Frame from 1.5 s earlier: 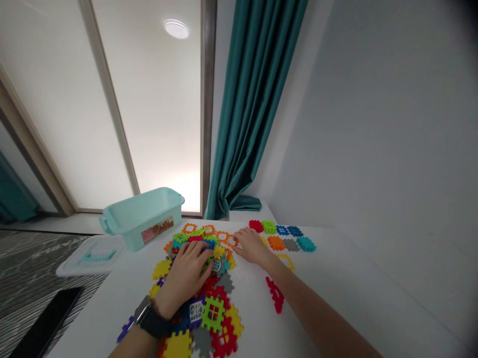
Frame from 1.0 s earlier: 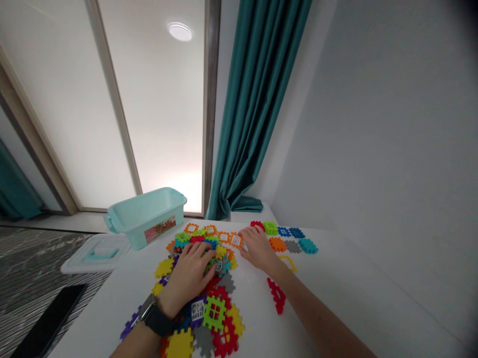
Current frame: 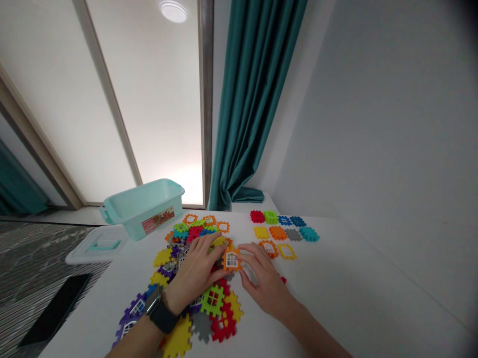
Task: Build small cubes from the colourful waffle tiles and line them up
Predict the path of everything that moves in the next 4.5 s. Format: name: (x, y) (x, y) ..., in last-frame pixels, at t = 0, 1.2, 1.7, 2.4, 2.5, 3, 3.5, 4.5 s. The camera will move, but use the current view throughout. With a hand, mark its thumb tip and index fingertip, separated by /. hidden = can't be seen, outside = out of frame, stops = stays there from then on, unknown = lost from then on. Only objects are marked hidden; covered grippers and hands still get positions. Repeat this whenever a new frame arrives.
orange waffle tile with white window: (232, 259) (232, 258) (232, 259) (238, 261) stops
left hand: (228, 271)/(228, 250) (229, 270)/(228, 248) (228, 270)/(228, 250) (226, 265)/(228, 265) (226, 267)/(230, 258) (227, 280)/(234, 255) (226, 274)/(231, 250) (231, 274)/(234, 258)
right hand: (246, 271)/(235, 261) (250, 269)/(238, 264) (247, 269)/(239, 268) (251, 263)/(248, 262) (249, 260)/(249, 263) (248, 257)/(247, 263) (247, 259)/(244, 244) (245, 262)/(240, 260)

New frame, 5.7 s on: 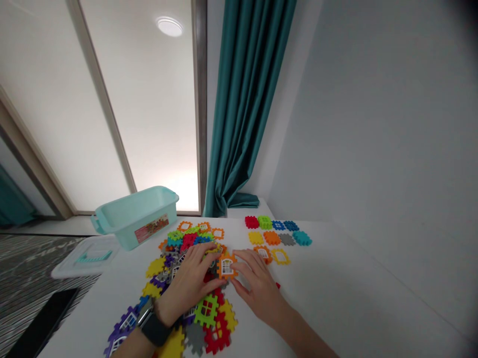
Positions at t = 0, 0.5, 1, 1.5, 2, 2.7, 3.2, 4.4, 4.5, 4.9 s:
orange waffle tile with white window: (226, 266) (235, 260) (255, 250) (266, 250) (265, 252) stops
left hand: (223, 279)/(222, 257) (225, 272)/(227, 252) (248, 262)/(248, 244) (257, 256)/(256, 243) (256, 258)/(256, 250) stops
right hand: (237, 278)/(229, 269) (245, 272)/(237, 264) (266, 257)/(256, 250) (274, 256)/(269, 252) (273, 258)/(270, 256) stops

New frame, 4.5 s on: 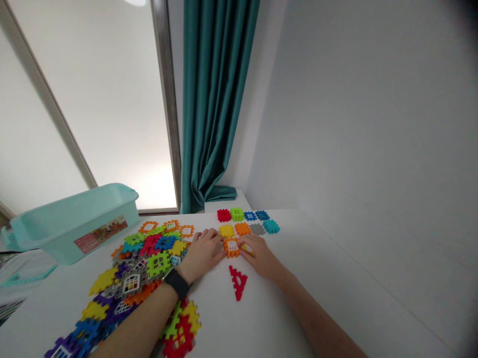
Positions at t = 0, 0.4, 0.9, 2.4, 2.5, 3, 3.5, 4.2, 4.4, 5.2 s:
solid yellow waffle tile: hidden hidden hidden hidden hidden (175, 248) (175, 246) (171, 272) stops
left hand: (224, 252)/(226, 244) (224, 251)/(225, 244) (224, 253)/(225, 244) (193, 247)/(195, 241) (184, 252)/(187, 246) (155, 269)/(163, 260) (150, 271)/(158, 261) (164, 289)/(168, 261) stops
right hand: (241, 251)/(237, 250) (241, 252)/(237, 250) (241, 251)/(237, 250) (225, 256)/(216, 255) (218, 259)/(210, 258) (184, 262)/(180, 258) (178, 252)/(180, 248) (187, 279)/(173, 269) (187, 280)/(174, 270) (186, 283)/(174, 261)

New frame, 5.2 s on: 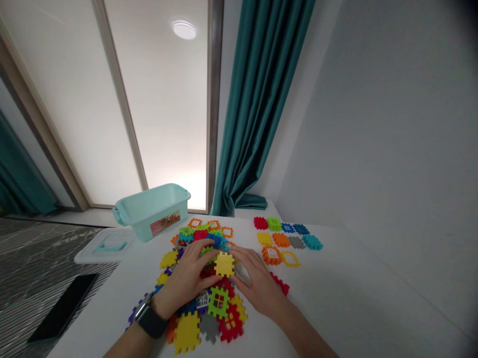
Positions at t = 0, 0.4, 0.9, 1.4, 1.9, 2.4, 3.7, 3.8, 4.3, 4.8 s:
solid yellow waffle tile: (224, 265) (226, 265) (225, 262) (223, 271) (227, 263) (223, 264) (227, 272) (227, 275) (227, 279) (226, 274)
left hand: (217, 276)/(220, 255) (216, 274)/(221, 254) (212, 266)/(219, 259) (210, 266)/(220, 262) (218, 277)/(222, 255) (214, 273)/(219, 256) (216, 267)/(218, 271) (216, 266)/(218, 273) (219, 268)/(218, 279) (222, 273)/(224, 280)
right hand: (235, 276)/(227, 255) (234, 278)/(230, 257) (233, 278)/(232, 257) (234, 282)/(227, 262) (237, 277)/(233, 260) (235, 278)/(226, 264) (237, 267)/(235, 271) (235, 266)/(237, 273) (232, 264)/(237, 275) (236, 277)/(231, 279)

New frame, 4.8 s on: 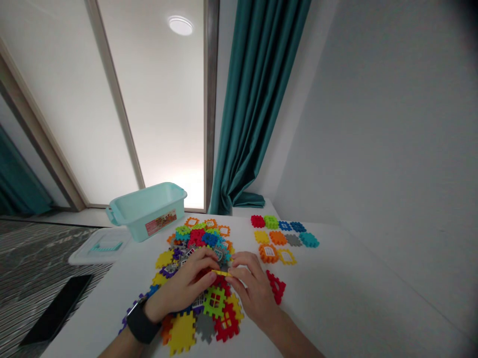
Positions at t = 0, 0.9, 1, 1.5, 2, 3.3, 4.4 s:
solid yellow waffle tile: (222, 273) (221, 265) (221, 265) (226, 260) (239, 243) (262, 235) (262, 235)
left hand: (217, 273)/(220, 280) (213, 278)/(216, 258) (213, 278)/(216, 258) (217, 273)/(219, 255) (232, 254)/(233, 240) (260, 243)/(256, 232) (259, 245)/(256, 233)
right hand: (232, 277)/(226, 279) (226, 277)/(225, 261) (226, 277)/(224, 260) (231, 273)/(224, 256) (252, 257)/(247, 242) (298, 248)/(293, 236) (298, 248)/(293, 236)

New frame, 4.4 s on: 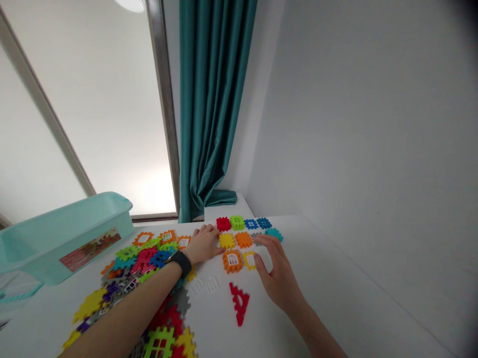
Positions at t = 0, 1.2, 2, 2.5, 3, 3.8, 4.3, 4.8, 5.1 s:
orange waffle tile with white window: (184, 242) (184, 242) (184, 242) (184, 242) (193, 241) (177, 288) (179, 293) (179, 298) (179, 292)
left hand: (224, 251)/(221, 238) (198, 260)/(200, 249) (154, 283)/(161, 276) (155, 289)/(163, 280) (155, 287)/(163, 278) (169, 305)/(173, 277) (171, 313)/(172, 287) (172, 314)/(174, 287) (170, 311)/(172, 283)
right hand: (258, 254)/(253, 241) (243, 268)/(233, 256) (203, 281)/(194, 280) (191, 246)/(188, 245) (194, 247)/(194, 242) (187, 303)/(178, 280) (189, 307)/(180, 277) (192, 303)/(182, 287) (193, 307)/(181, 280)

